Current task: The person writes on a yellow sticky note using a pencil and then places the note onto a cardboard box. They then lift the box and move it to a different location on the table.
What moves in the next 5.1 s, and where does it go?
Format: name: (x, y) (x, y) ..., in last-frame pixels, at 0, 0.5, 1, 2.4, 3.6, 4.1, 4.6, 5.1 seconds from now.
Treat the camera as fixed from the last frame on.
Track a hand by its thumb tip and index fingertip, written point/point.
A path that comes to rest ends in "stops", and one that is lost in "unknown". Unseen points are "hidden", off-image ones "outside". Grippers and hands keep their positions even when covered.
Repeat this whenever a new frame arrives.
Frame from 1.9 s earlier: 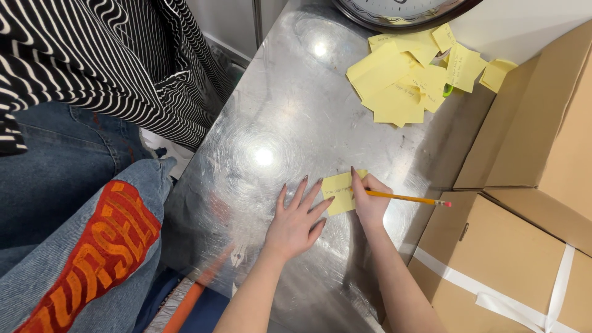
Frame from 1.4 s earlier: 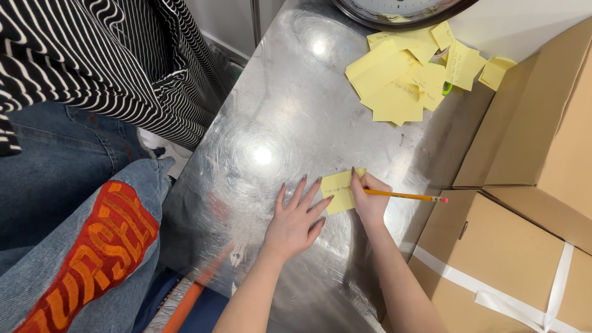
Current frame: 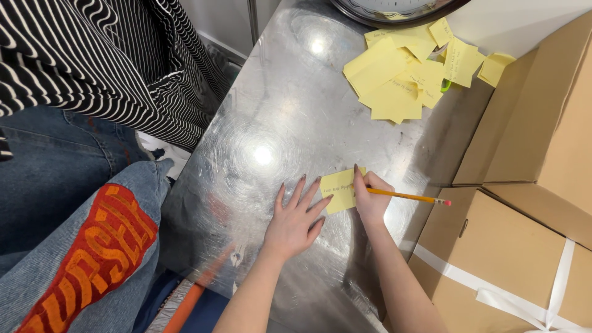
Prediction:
orange pencil with pink eraser: (402, 195) (402, 194) (403, 195) (412, 203) stops
right hand: (358, 171)/(361, 195) (360, 173)/(361, 195) (361, 170)/(363, 194) (362, 173)/(361, 176) (359, 172)/(361, 191) stops

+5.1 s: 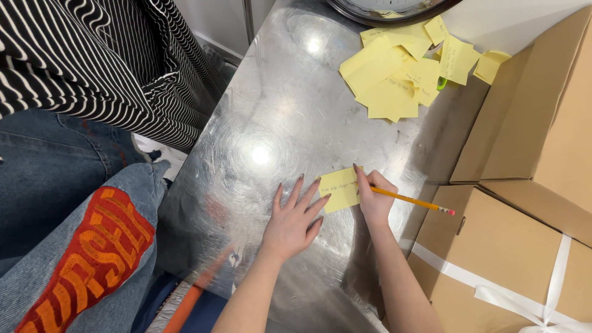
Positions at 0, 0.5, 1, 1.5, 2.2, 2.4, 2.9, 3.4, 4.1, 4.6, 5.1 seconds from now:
orange pencil with pink eraser: (407, 199) (409, 200) (408, 199) (411, 198) (412, 199) (414, 198) (414, 200) (415, 201) (421, 196) (393, 194) (378, 199)
right hand: (358, 171)/(362, 191) (362, 170)/(364, 191) (362, 169)/(366, 191) (366, 170)/(368, 192) (367, 168)/(369, 191) (368, 169)/(371, 192) (371, 168)/(372, 191) (371, 167)/(372, 190) (369, 168)/(368, 186) (341, 173)/(343, 190) (326, 183)/(336, 199)

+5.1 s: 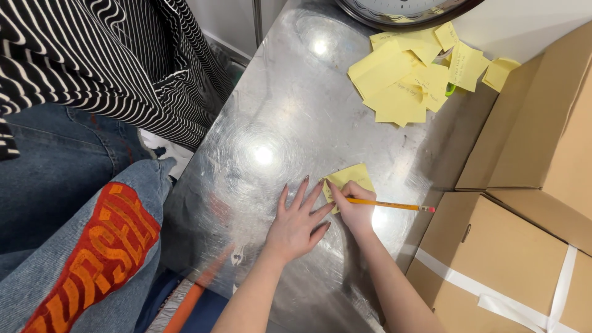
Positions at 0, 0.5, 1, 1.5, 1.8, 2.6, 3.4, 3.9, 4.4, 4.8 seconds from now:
right hand: (331, 185)/(341, 202) (330, 185)/(339, 202) (331, 186)/(341, 203) (333, 184)/(341, 203) (335, 184)/(342, 204) (344, 180)/(349, 200) (338, 181)/(347, 201) (339, 182)/(348, 201) (343, 182)/(350, 203) (344, 182)/(351, 202)

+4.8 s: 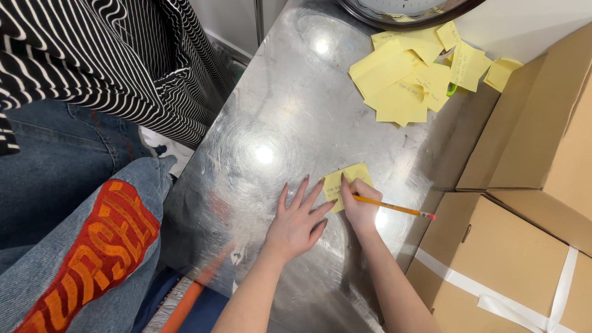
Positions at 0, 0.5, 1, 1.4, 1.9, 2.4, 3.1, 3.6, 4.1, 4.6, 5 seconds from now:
orange pencil with pink eraser: (388, 206) (389, 205) (407, 193) (429, 174) (424, 155) stops
yellow sticky note with handwriting: (349, 187) (349, 186) (347, 188) (349, 188) (350, 188) (350, 189) (350, 190) (352, 208) (363, 238) (370, 251) (373, 250)
left hand: (326, 222)/(335, 203) (326, 221)/(335, 203) (327, 222)/(334, 204) (326, 222)/(333, 203) (327, 222)/(335, 203) (328, 223)/(336, 205) (328, 224)/(335, 205) (329, 229)/(335, 212) (363, 260)/(355, 218) (356, 249)/(350, 243) (353, 244)/(351, 245)
right hand: (344, 181)/(351, 201) (344, 179)/(350, 200) (356, 170)/(359, 193) (390, 170)/(386, 190) (412, 178)/(432, 172) (353, 179)/(369, 164) (357, 176)/(363, 177) (362, 195)/(366, 198) (376, 225)/(368, 228) (385, 238)/(376, 240) (388, 241)/(385, 225)

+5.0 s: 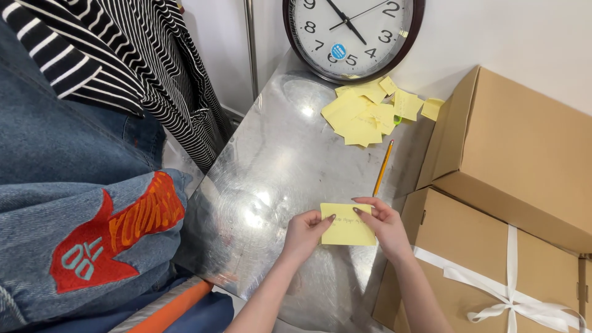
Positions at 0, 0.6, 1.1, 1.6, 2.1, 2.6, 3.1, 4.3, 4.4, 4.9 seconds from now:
yellow sticky note with handwriting: (348, 224) (353, 224) (352, 230) (353, 237) (350, 237) (349, 247) (347, 249) (370, 267) (378, 271) (428, 302)
left hand: (333, 222)/(332, 225) (338, 223)/(337, 225) (339, 227)/(336, 228) (340, 231)/(338, 230) (338, 232)/(329, 212) (341, 237)/(341, 237) (337, 239)/(339, 239) (357, 250)/(358, 254) (363, 252)/(367, 253) (410, 279)/(414, 279)
right hand: (357, 213)/(354, 203) (364, 213)/(360, 204) (363, 224)/(355, 211) (357, 240)/(354, 222) (360, 237)/(358, 236) (360, 241)/(356, 242) (352, 243)/(347, 237) (394, 263)/(390, 258) (402, 267)/(398, 260) (451, 299)/(452, 292)

